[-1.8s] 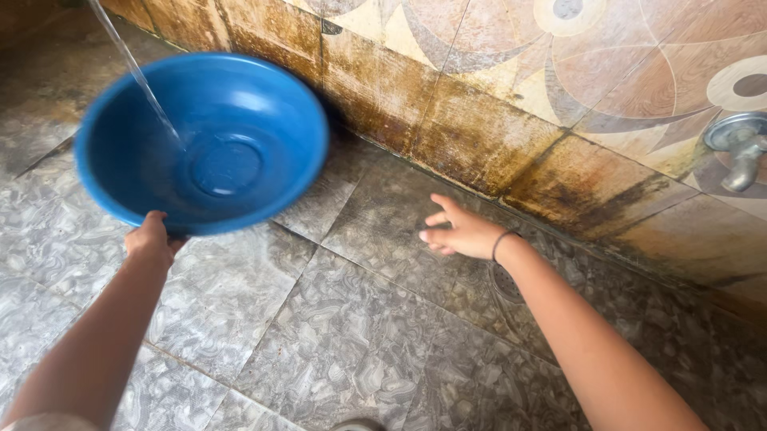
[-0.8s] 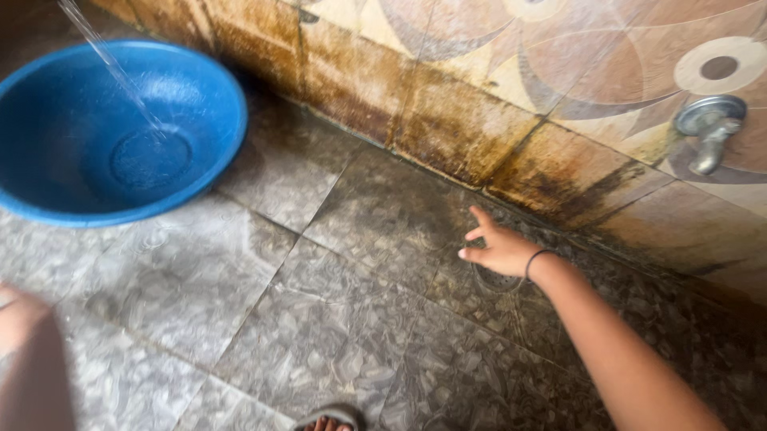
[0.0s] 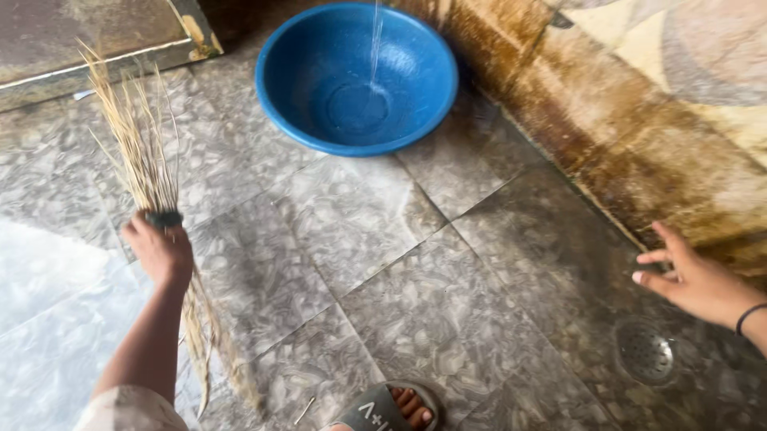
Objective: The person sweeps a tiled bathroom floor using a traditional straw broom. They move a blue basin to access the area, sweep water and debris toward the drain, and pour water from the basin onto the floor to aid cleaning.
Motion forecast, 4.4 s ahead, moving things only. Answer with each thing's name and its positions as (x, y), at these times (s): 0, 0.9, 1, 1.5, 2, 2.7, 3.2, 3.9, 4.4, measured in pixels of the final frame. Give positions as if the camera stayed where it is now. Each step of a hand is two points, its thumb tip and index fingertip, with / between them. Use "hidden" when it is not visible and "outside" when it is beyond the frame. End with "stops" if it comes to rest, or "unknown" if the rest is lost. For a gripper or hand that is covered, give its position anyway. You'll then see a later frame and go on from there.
straw broom with green tie: (162, 218) (613, 237) (686, 314) outside outside outside outside outside outside
left hand: (172, 230)/(149, 215) (607, 262)/(606, 205) (677, 342)/(682, 271) outside outside outside outside outside outside
right hand: (634, 276)/(665, 225) outside outside outside outside outside outside outside outside

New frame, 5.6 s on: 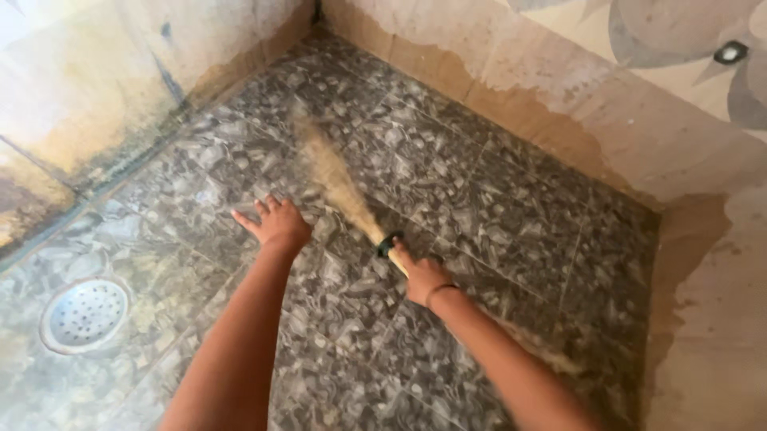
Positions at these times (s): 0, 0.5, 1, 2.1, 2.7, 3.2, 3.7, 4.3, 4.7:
straw broom with green tie: (389, 244) (368, 200) (413, 186) (420, 179) (423, 189) (467, 227) (402, 189) (354, 200) (397, 114)
left hand: (296, 224)/(286, 200) (269, 217)/(257, 197) (256, 209)/(231, 168) (391, 208)/(388, 222) (404, 254)/(400, 251) (275, 216)/(273, 214) (248, 226)/(232, 200) (206, 214)/(179, 188) (217, 185)/(203, 162)
right hand: (419, 282)/(406, 242) (384, 235)/(389, 224) (424, 217)/(427, 183) (420, 234)/(432, 191) (414, 222)/(422, 226) (462, 251)/(477, 235) (405, 215)/(413, 193) (389, 227)/(372, 204) (406, 138)/(409, 102)

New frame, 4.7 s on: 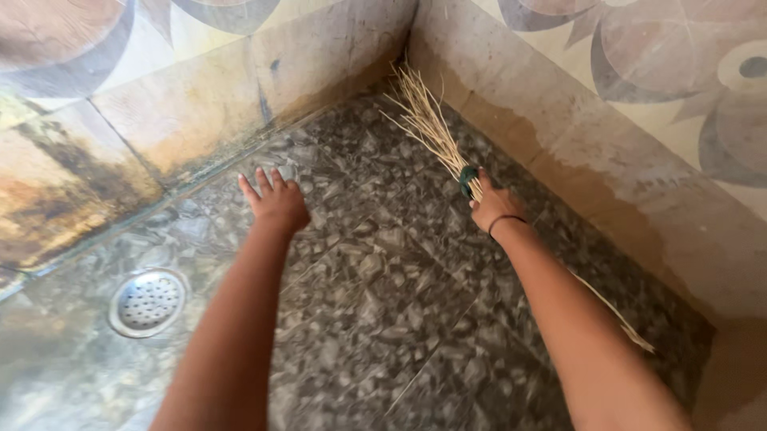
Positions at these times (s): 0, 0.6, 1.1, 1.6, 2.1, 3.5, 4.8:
straw broom with green tie: (470, 180) (433, 183) (484, 153) (405, 240) (436, 219) (409, 253) (387, 259)
left hand: (295, 209)/(286, 184) (282, 243)/(271, 223) (298, 240)/(286, 218) (271, 259)/(254, 235) (270, 268)/(254, 239) (294, 272)/(278, 237) (291, 271)/(271, 231)
right hand: (474, 204)/(483, 171) (455, 204)/(445, 179) (485, 177)/(487, 156) (432, 258)/(418, 246) (456, 241)/(444, 211) (439, 272)/(421, 247) (429, 268)/(397, 249)

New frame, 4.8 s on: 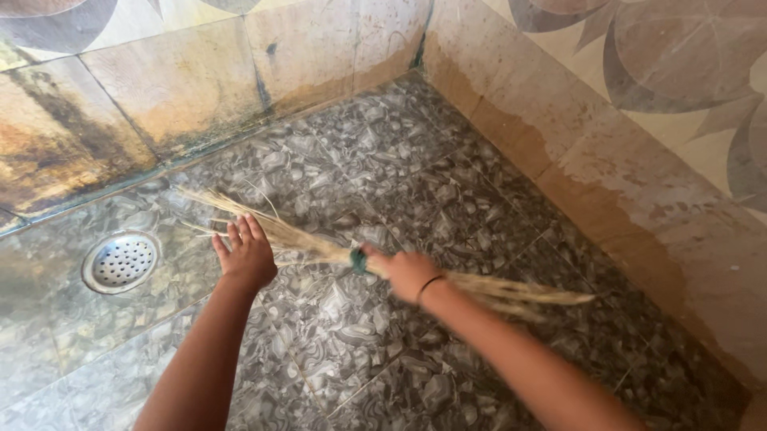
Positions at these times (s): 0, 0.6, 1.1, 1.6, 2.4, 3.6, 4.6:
straw broom with green tie: (358, 259) (360, 264) (479, 241) (501, 289) outside outside outside
left hand: (260, 259)/(245, 216) (261, 254)/(247, 211) (279, 234)/(279, 196) (338, 224)/(344, 186) (444, 306)/(452, 267) (471, 320)/(483, 289) (471, 290)/(490, 249)
right hand: (401, 274)/(371, 249) (396, 281)/(375, 251) (487, 268)/(488, 251) (504, 326)/(508, 310) (570, 412)/(587, 409) outside outside

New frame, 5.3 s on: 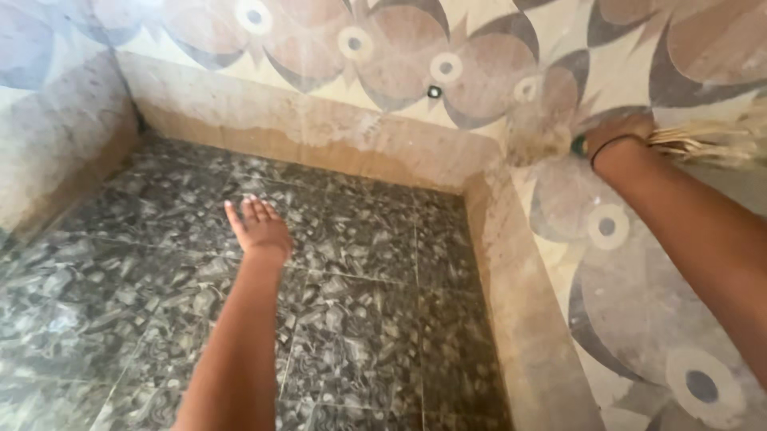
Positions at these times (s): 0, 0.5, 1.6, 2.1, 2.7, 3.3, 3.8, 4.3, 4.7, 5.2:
straw broom with green tie: (581, 146) (504, 249) (445, 263) (407, 266) (432, 274) (480, 283) (439, 247) (394, 281) (444, 238) (366, 271)
left hand: (275, 225)/(264, 198) (265, 230)/(254, 205) (270, 259)/(266, 232) (263, 267)/(261, 239) (262, 266)/(258, 240) (259, 266)/(258, 237) (247, 266)/(240, 239) (262, 265)/(257, 238) (239, 268)/(233, 241) (271, 263)/(266, 239)
right hand: (599, 144)/(606, 133) (541, 199)/(551, 187) (453, 281)/(459, 267) (419, 285)/(419, 269) (426, 296)/(432, 286) (466, 292)/(477, 282) (438, 271)/(442, 253) (399, 309)/(395, 298) (445, 255)/(445, 235) (374, 299)/(372, 281)

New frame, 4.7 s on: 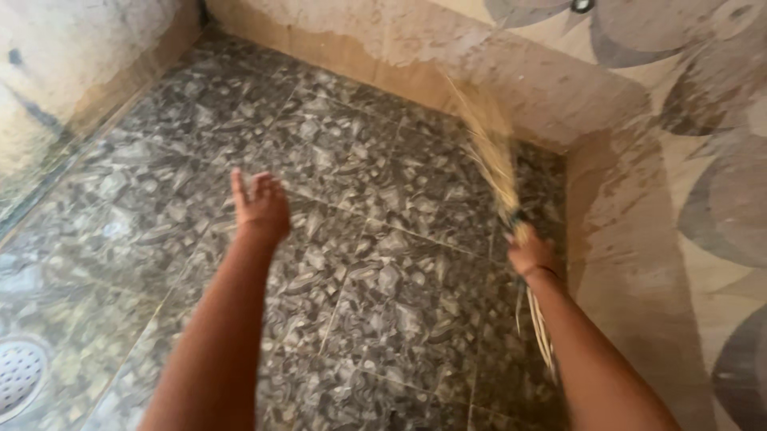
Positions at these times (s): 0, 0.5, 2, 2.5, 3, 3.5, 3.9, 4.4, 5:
straw broom with green tie: (516, 220) (417, 241) (512, 295) (552, 305) (443, 244) (406, 258) (587, 289) (447, 246) (423, 252)
left hand: (277, 211)/(274, 179) (312, 211)/(310, 183) (326, 202)/(324, 178) (342, 205)/(338, 182) (345, 198)/(340, 178) (324, 200)/(323, 178) (321, 202)/(319, 178) (316, 203)/(316, 178) (297, 213)/(291, 183)
right hand: (513, 242)/(519, 217) (421, 275)/(420, 252) (498, 322)/(514, 301) (538, 331)/(555, 316) (451, 284)/(458, 267) (412, 291)/(415, 256) (556, 307)/(569, 283) (449, 280)/(454, 255) (414, 294)/(411, 273)

